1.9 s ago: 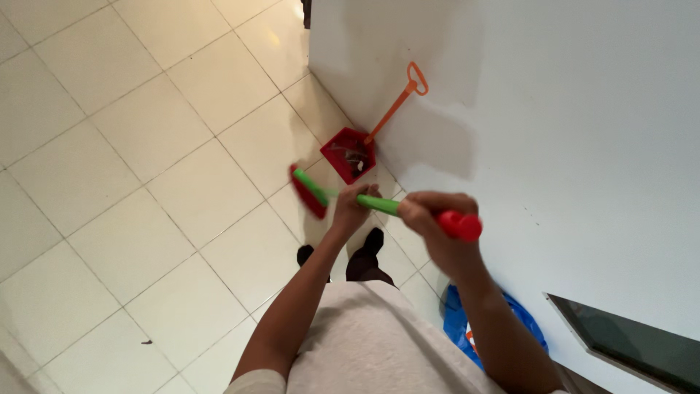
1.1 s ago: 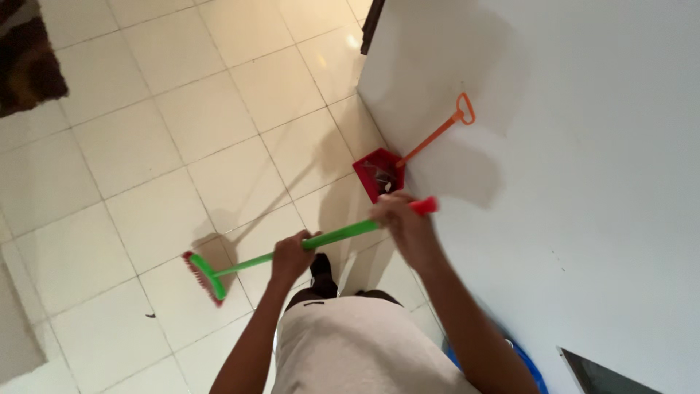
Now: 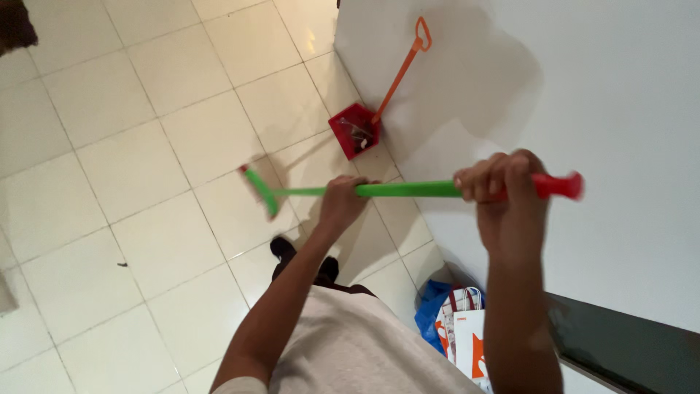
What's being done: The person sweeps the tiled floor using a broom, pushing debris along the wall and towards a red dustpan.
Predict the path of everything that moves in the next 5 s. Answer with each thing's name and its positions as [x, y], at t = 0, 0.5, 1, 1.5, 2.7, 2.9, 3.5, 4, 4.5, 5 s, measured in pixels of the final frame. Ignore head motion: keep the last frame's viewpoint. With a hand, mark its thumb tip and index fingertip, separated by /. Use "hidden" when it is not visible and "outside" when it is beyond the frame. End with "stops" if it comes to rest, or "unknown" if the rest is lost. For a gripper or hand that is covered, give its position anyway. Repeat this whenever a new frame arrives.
green broom with red bristles: [377, 190] [320, 238] [355, 218] [315, 231] [209, 210] [215, 212] [212, 233] [293, 200] [254, 181] [194, 171]
left hand: [377, 188]/[375, 185] [322, 234]/[319, 234] [365, 197]/[368, 196] [333, 221]/[332, 215] [259, 193]/[262, 196] [262, 196]/[261, 202] [236, 228]/[234, 236] [321, 187]/[324, 194] [280, 178]/[278, 185] [216, 174]/[219, 174]
right hand: [506, 166]/[499, 192] [370, 174]/[388, 206] [376, 241]/[390, 257] [384, 257]/[401, 285] [143, 239]/[152, 250] [160, 255]/[166, 270] [256, 179]/[262, 216] [279, 212]/[283, 235] [306, 170]/[322, 197] [200, 139]/[195, 152]

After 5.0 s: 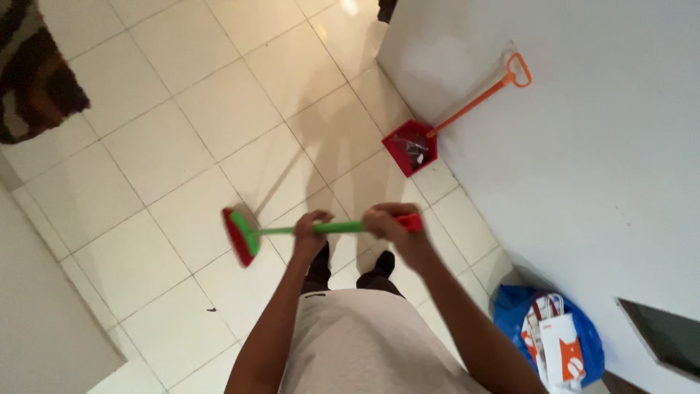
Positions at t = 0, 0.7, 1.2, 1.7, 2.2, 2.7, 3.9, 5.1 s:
green broom with red bristles: [330, 228] [369, 170] [382, 187] [381, 194] [385, 201] [435, 199] [455, 211] [394, 168]
left hand: [328, 219]/[329, 217] [371, 169]/[365, 165] [387, 187]/[378, 189] [381, 188]/[371, 195] [389, 196]/[390, 199] [438, 191]/[436, 197] [456, 202]/[449, 208] [389, 164]/[387, 160]
right hand: [372, 211]/[367, 224] [442, 200]/[430, 204] [427, 198]/[410, 212] [516, 206]/[480, 226] [466, 200]/[460, 233] [498, 255]/[497, 278] [550, 253]/[564, 292] [437, 205]/[429, 215]

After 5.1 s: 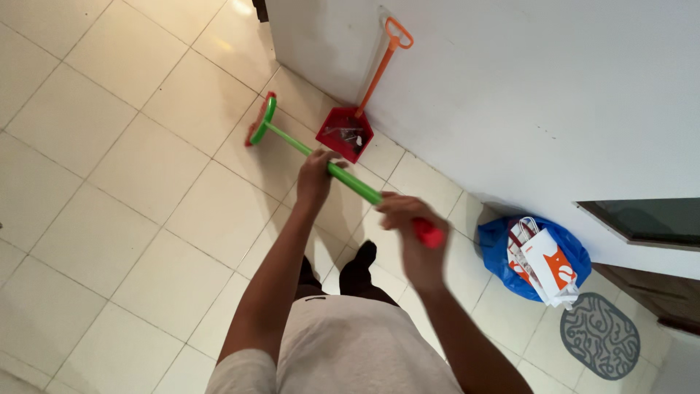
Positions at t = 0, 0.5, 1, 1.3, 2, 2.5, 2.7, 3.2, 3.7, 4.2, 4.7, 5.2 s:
green broom with red bristles: [343, 176] [372, 213] [323, 227] [333, 229] [488, 184] [471, 192] [485, 197] [340, 293] [342, 288] [379, 311] [282, 343] [373, 277]
left hand: [342, 166]/[338, 162] [379, 203]/[366, 212] [325, 217]/[318, 230] [329, 219]/[330, 222] [470, 160]/[467, 170] [453, 168]/[448, 179] [463, 171]/[454, 178] [332, 281]/[330, 274] [339, 253]/[343, 253] [384, 255]/[380, 258] [276, 316]/[278, 316] [380, 236]/[378, 234]
right hand: [392, 213]/[389, 224] [430, 231]/[428, 257] [429, 186]/[411, 215] [387, 195]/[393, 219] [647, 220]/[653, 230] [548, 195]/[551, 212] [590, 237]/[615, 239] [383, 241]/[390, 258] [383, 299]/[379, 302] outside [314, 333]/[316, 342] [406, 336]/[417, 347]

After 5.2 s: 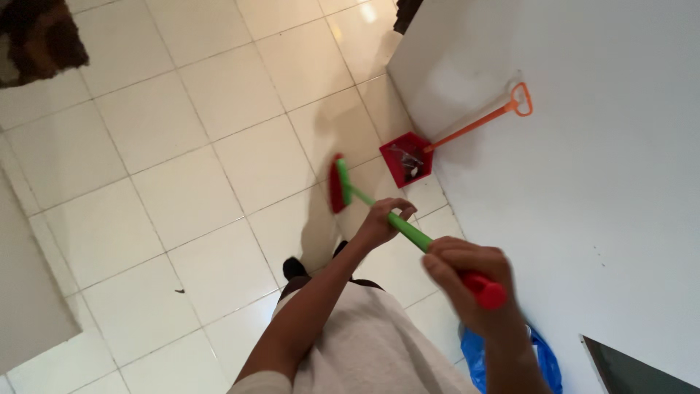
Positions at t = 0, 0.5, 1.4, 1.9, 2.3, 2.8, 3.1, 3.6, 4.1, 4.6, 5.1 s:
green broom with red bristles: [401, 225] [354, 210] [268, 173] [305, 167] [317, 169] [329, 191] [288, 185] [404, 205] [500, 223] [504, 221] [517, 227]
left hand: [412, 212]/[411, 211] [370, 208]/[361, 207] [292, 170]/[293, 171] [319, 176]/[316, 175] [325, 179]/[328, 178] [337, 198]/[330, 202] [290, 187]/[285, 193] [409, 208]/[407, 208] [492, 220]/[475, 225] [489, 214]/[476, 220] [500, 220]/[493, 222]
right hand: [430, 256]/[433, 271] [447, 249]/[455, 271] [276, 190]/[270, 194] [355, 201]/[348, 235] [326, 188]/[318, 194] [420, 227]/[402, 244] [367, 176]/[356, 197] [473, 221]/[462, 251] [641, 284]/[629, 320] [607, 241]/[598, 263] [626, 273]/[626, 305]

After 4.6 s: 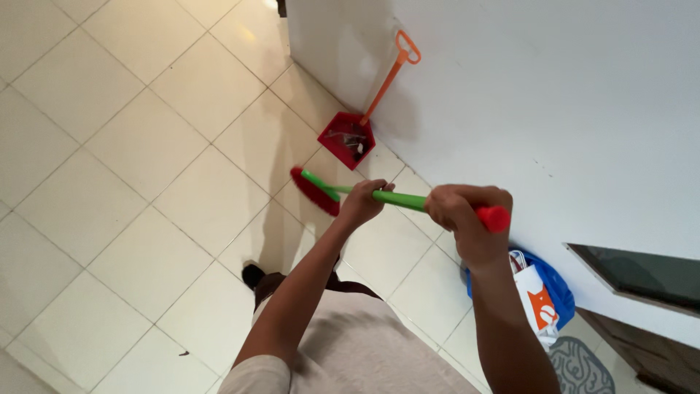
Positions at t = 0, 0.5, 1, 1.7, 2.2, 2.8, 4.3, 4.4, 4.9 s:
green broom with red bristles: [388, 197] [390, 205] [281, 272] [337, 243] [281, 294] [318, 267] [533, 305] [525, 296] [438, 252]
left hand: [393, 185]/[386, 196] [398, 190]/[394, 194] [287, 260]/[282, 263] [354, 208]/[350, 209] [293, 282]/[288, 280] [332, 238]/[336, 240] [510, 280]/[488, 282] [505, 269]/[483, 272] [433, 229]/[419, 237]
right hand: [453, 195]/[452, 222] [453, 240]/[470, 271] [328, 190]/[346, 213] [361, 293]/[365, 309] [342, 209]/[346, 244] [337, 301]/[348, 324] outside outside [449, 325]/[483, 336]

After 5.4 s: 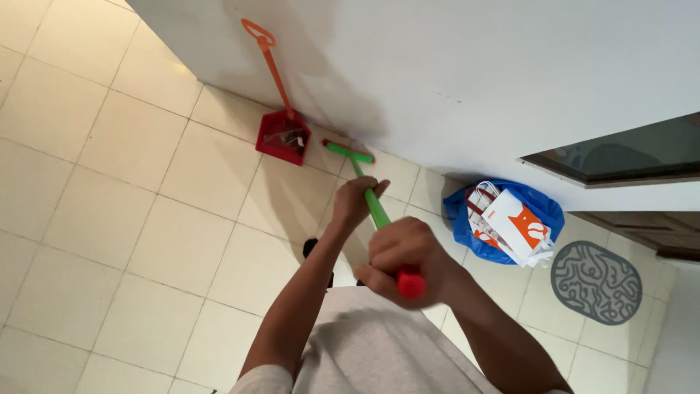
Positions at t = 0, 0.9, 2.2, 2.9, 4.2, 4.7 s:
green broom with red bristles: [374, 205] [363, 192] [459, 216] [496, 223] [403, 221] [429, 195]
left hand: [387, 184]/[372, 196] [377, 174]/[366, 183] [454, 214]/[449, 211] [478, 212]/[473, 208] [403, 201]/[395, 210] [436, 193]/[439, 182]
right hand: [363, 270]/[396, 281] [347, 250]/[380, 265] [482, 251]/[512, 263] [587, 255]/[608, 275] [478, 267]/[506, 276] [403, 209]/[408, 215]

